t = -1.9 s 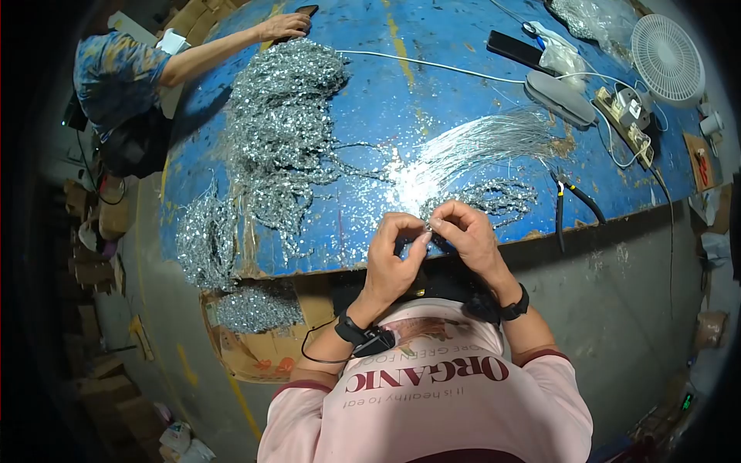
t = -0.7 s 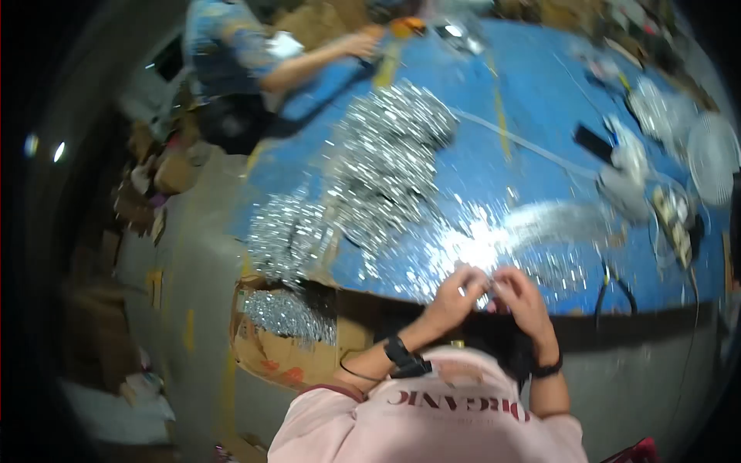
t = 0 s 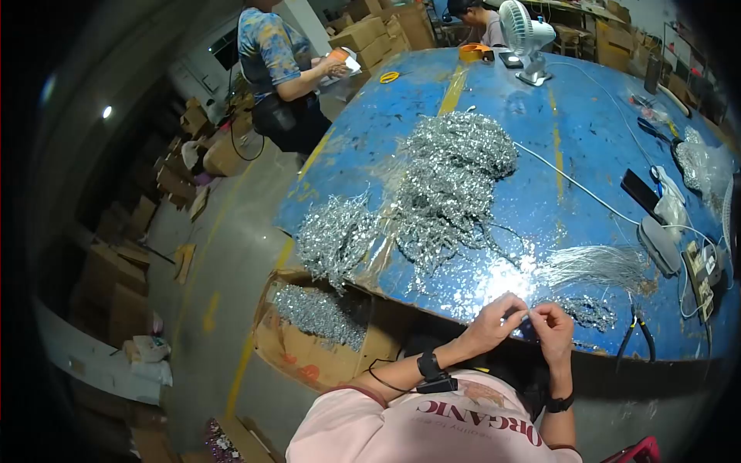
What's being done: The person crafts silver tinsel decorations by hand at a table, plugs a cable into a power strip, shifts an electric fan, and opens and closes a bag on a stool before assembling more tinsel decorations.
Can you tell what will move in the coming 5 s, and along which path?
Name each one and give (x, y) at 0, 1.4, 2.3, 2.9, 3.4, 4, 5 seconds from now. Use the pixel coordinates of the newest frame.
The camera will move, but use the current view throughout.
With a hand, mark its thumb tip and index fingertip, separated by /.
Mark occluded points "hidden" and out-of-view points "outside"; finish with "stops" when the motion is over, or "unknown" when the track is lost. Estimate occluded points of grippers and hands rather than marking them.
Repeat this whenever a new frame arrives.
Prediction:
silver tinsel bundle: (582, 313) (578, 312) (570, 311) (570, 308) (583, 311) (345, 232) hidden
left hand: (521, 315)/(521, 311) (516, 313)/(515, 310) (512, 321)/(514, 316) (511, 312)/(515, 309) (555, 340)/(557, 337) (333, 199)/(329, 197) (446, 291)/(454, 284)
right hand: (532, 314)/(533, 314) (529, 314)/(530, 312) (529, 323)/(529, 324) (528, 329)/(528, 330) (588, 322)/(588, 321) (525, 328)/(530, 320) (525, 324)/(529, 319)

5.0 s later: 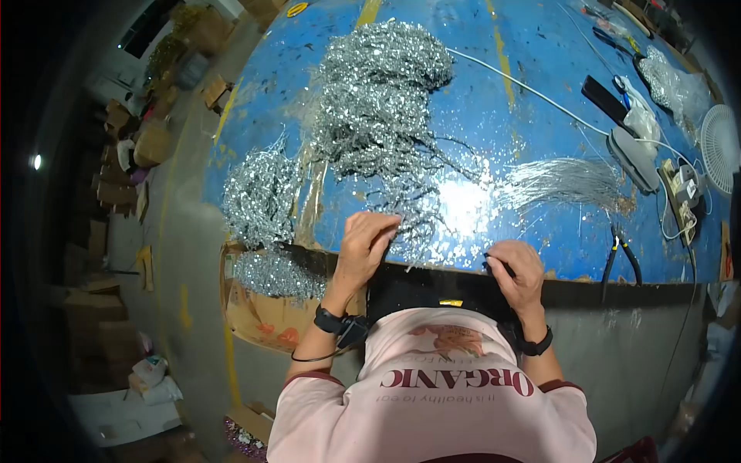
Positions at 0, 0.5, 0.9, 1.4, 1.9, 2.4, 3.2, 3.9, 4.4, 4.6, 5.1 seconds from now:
silver tinsel bundle: (411, 214) (450, 233) (461, 265) (433, 262) (439, 258) (468, 254) (483, 265) (516, 265) (505, 252) (492, 251) (492, 252)
left hand: (390, 234)/(397, 225) (455, 225)/(459, 215) (450, 269)/(457, 246) (423, 238)/(431, 224) (433, 232)/(437, 222) (469, 237)/(475, 228) (488, 244)/(488, 241) (508, 272)/(516, 267) (502, 241)/(501, 238) (500, 222)/(500, 219) (497, 217)/(499, 216)
right hand: (493, 259)/(497, 254) (468, 263)/(466, 245) (463, 270)/(466, 253) (518, 264)/(518, 248) (516, 280)/(520, 275) (500, 247)/(506, 244) (497, 253)/(503, 250) (539, 248)/(532, 249) (543, 239)/(544, 238) (519, 242)/(523, 240) (515, 250)/(519, 250)

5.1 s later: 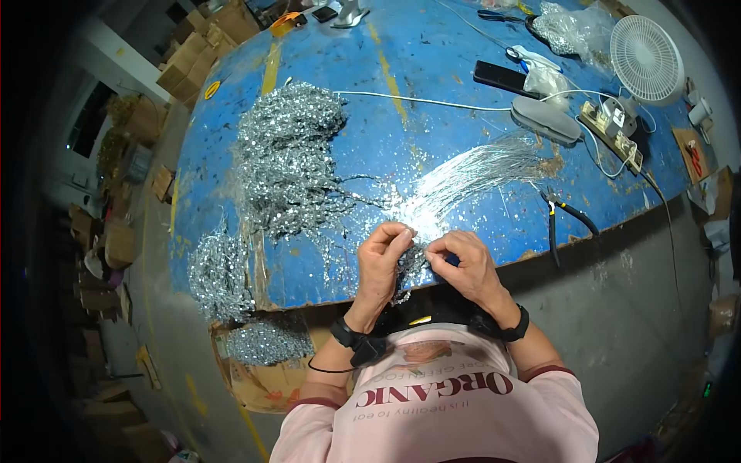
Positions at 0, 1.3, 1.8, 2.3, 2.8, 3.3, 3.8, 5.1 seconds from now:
silver tinsel bundle: (411, 266) (412, 275) (409, 273) (415, 276) (417, 276) (410, 283) (406, 285) (433, 266)
left hand: (405, 234)/(408, 232) (415, 249)/(416, 235) (401, 241)/(401, 236) (418, 251)/(416, 248) (416, 251)/(415, 247) (418, 244)/(423, 246) (420, 246)/(424, 254) (430, 251)/(428, 247)
right hand: (432, 257)/(436, 255) (438, 250)/(435, 251) (445, 244)/(441, 239) (436, 254)/(431, 237) (430, 259)/(431, 253) (435, 254)/(436, 245) (433, 259)/(434, 251) (443, 247)/(438, 244)

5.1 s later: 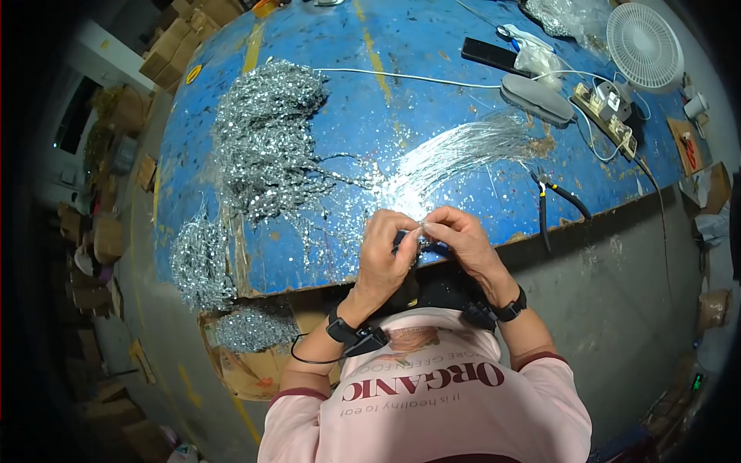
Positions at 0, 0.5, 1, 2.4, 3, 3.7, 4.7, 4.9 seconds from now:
silver tinsel bundle: (417, 249) (415, 264) (412, 262) (403, 258) (415, 267) (202, 257) hidden hidden
left hand: (413, 232)/(410, 228) (414, 240)/(411, 239) (409, 240)/(406, 239) (406, 247)/(402, 235) (417, 257)/(419, 244) (189, 222)/(188, 217) outside/(597, 10) (614, 107)/(602, 96)
right hand: (427, 228)/(422, 225) (427, 238)/(419, 233) (425, 244)/(423, 238) (428, 238)/(425, 240) (428, 239)/(420, 239) (569, 225)/(562, 218) (632, 241)/(631, 236) (628, 233)/(629, 229)

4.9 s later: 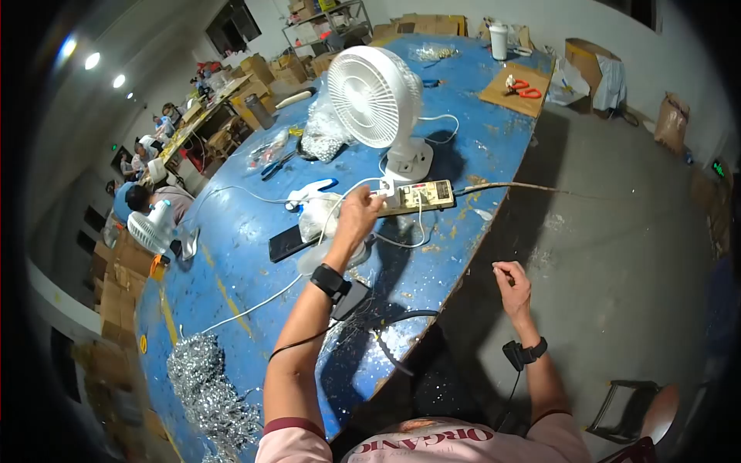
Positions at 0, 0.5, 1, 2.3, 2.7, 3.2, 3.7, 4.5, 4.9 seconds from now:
white charger with cable: (388, 189) (403, 203) (426, 216) (281, 219) (273, 221) (285, 234) stops
cream power strip: (417, 197) (435, 220) (453, 230) (452, 230) (449, 230) (439, 229) (472, 214) (479, 173) (479, 173)
grey glasses case: (315, 259) (315, 259) (315, 259) (333, 268) (333, 267) (335, 259) (335, 259) (335, 259) hidden
left hand: (384, 197)/(373, 194) (412, 211)/(394, 202) (431, 231)/(422, 197) (292, 217)/(278, 220) (283, 223)/(272, 219) (407, 259)/(403, 211) (439, 231)/(435, 203) (425, 193)/(421, 184) (383, 176)/(380, 180)
right hand: (499, 269)/(497, 265) (484, 258)/(486, 247) (468, 250)/(480, 213) (479, 251)/(493, 211) (474, 251)/(489, 210) (466, 248)/(479, 211) (499, 249)/(518, 218) (487, 262)/(495, 239) (491, 262)/(496, 240)

